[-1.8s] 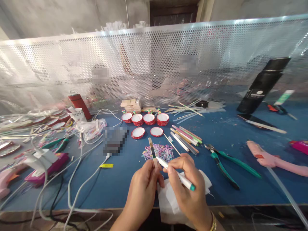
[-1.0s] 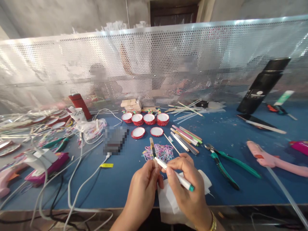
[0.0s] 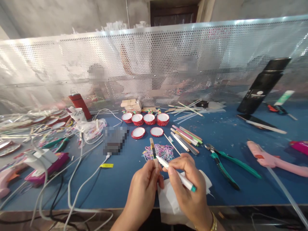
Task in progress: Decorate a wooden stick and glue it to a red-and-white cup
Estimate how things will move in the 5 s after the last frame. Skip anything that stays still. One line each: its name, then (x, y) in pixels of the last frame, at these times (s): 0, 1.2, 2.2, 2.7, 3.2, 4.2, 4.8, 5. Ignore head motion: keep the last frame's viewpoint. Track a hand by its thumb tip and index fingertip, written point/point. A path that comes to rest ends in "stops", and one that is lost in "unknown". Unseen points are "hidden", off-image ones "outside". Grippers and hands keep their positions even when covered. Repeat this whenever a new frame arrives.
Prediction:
wooden craft stick with colored bands: (154, 153) (154, 152) (154, 153) (154, 152) (154, 152) (153, 152) (152, 153) (138, 150)
white marker with teal end: (176, 173) (177, 173) (177, 174) (176, 175) (174, 175) (177, 173) (179, 166) (178, 162)
left hand: (159, 167)/(161, 178) (158, 167)/(160, 178) (158, 166)/(159, 178) (159, 166)/(159, 179) (158, 166)/(158, 179) (157, 165)/(159, 176) (157, 165)/(159, 177) (147, 164)/(144, 180)
right hand: (171, 168)/(169, 171) (172, 168)/(170, 171) (172, 168)/(171, 172) (171, 170)/(169, 173) (170, 170)/(168, 173) (172, 169)/(172, 172) (177, 165)/(171, 155) (177, 162)/(174, 153)

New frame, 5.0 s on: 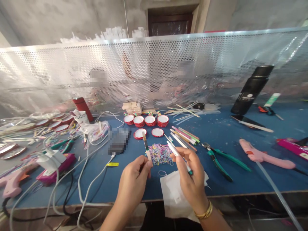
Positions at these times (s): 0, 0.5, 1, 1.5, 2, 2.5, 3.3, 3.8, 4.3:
wooden craft stick with colored bands: (146, 146) (143, 151) (143, 152) stops
white marker with teal end: (180, 158) (179, 157) (188, 152) (192, 151) (191, 150) (178, 166) (179, 164) (179, 150) (197, 136)
translucent marker cap: (170, 139) (170, 139) (170, 139) (171, 133) (172, 127) (156, 146) (159, 153) (164, 136) (197, 121)
white paper tissue: (177, 194) (177, 194) (177, 194) (177, 194) (177, 194) (177, 194) (177, 194) (177, 194) (185, 184)
left hand: (151, 160)/(149, 175) (141, 162)/(140, 170) (157, 148)/(154, 150) (171, 135)/(172, 138) (172, 131)/(176, 128) (156, 143)/(155, 142) (161, 151)/(158, 149) (172, 172)/(169, 160) (185, 197)/(188, 192)
right hand: (178, 157)/(175, 150) (179, 157)/(176, 151) (189, 154)/(187, 148) (195, 153)/(190, 147) (193, 152)/(189, 147) (178, 164)/(173, 162) (179, 161)/(174, 163) (181, 151)/(176, 147) (199, 141)/(199, 131)

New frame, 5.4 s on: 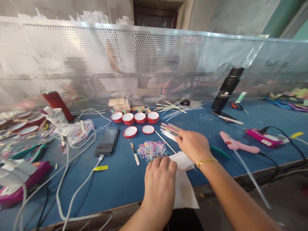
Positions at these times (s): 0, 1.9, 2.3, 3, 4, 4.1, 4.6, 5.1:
wooden craft stick with colored bands: (135, 153) (135, 153) (137, 155) (146, 155) (171, 188) (169, 189) (163, 188) (158, 180)
pink hot glue gun: (234, 144) hidden (272, 158) (208, 158) (211, 187) (210, 186) (208, 183) (191, 179)
white paper tissue: (180, 179) (172, 181) stops
left hand: (171, 171)/(174, 169) (131, 144)/(134, 143) (127, 144)/(130, 146) (132, 139)/(136, 141) (147, 178)/(151, 178) (147, 181)/(151, 182) (154, 185)/(150, 175) (151, 172)/(148, 171)

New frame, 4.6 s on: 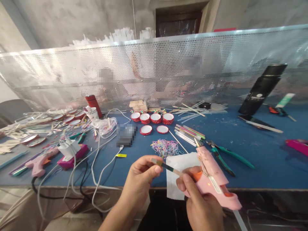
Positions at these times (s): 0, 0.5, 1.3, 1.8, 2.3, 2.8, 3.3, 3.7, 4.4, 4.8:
wooden craft stick with colored bands: (168, 168) (165, 164) (165, 138) stops
pink hot glue gun: (214, 176) (198, 172) (202, 165) (194, 163) (191, 163) (190, 164) stops
left hand: (162, 166)/(160, 161) (161, 158)/(159, 158) (167, 132)/(168, 130) (168, 131)/(166, 133) (170, 132)/(164, 136) (171, 133)/(166, 137) (169, 133)/(165, 136) (167, 133)/(164, 136) stops
right hand: (184, 174)/(185, 176) (176, 172)/(178, 167) (200, 174)/(184, 176) (195, 171)/(185, 173) (193, 171)/(185, 175) (189, 172)/(183, 178) (190, 172)/(184, 179) (188, 171)/(185, 178) (186, 170)/(186, 182) (187, 171)/(186, 183)

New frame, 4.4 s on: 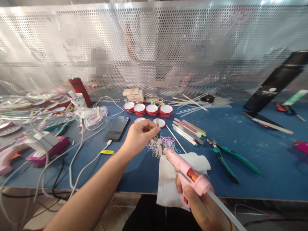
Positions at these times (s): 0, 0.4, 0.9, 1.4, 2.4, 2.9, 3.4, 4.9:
wooden craft stick with colored bands: (159, 138) (159, 137) (158, 137) (158, 133) (153, 130) (149, 125) (147, 124) (163, 143)
pink hot glue gun: (186, 173) (185, 173) (184, 172) (187, 168) (270, 153) (277, 156) stops
left hand: (161, 129)/(157, 132) (161, 129)/(157, 132) (161, 128)/(157, 132) (159, 125)/(156, 129) (156, 121)/(150, 125) (148, 115)/(142, 121) (146, 113)/(140, 115) (141, 126)/(138, 123)
right hand: (183, 181)/(181, 193) (183, 183)/(181, 195) (182, 180)/(184, 195) (187, 175)/(182, 191) (274, 158)/(272, 149) (287, 162)/(293, 153) outside (163, 136)/(169, 143)

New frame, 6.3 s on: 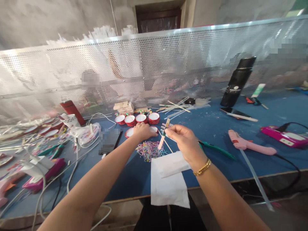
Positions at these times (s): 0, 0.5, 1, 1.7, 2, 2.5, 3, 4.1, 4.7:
wooden craft stick with colored bands: (164, 133) (159, 119) (149, 114) (149, 119) (147, 123) (145, 124) stops
shallow red-and-white cup: (153, 130) (143, 123) (131, 128) (143, 137) stops
left hand: (157, 134)/(148, 129) (147, 128)/(143, 119) (132, 126)/(133, 124) (144, 134)/(141, 132) (145, 135)/(139, 134) stops
right hand: (166, 129)/(169, 135) (160, 115)/(163, 120) (150, 110)/(153, 113) (150, 116)/(151, 120) (147, 119)/(149, 123) (145, 122)/(147, 126) (144, 123)/(146, 127) stops

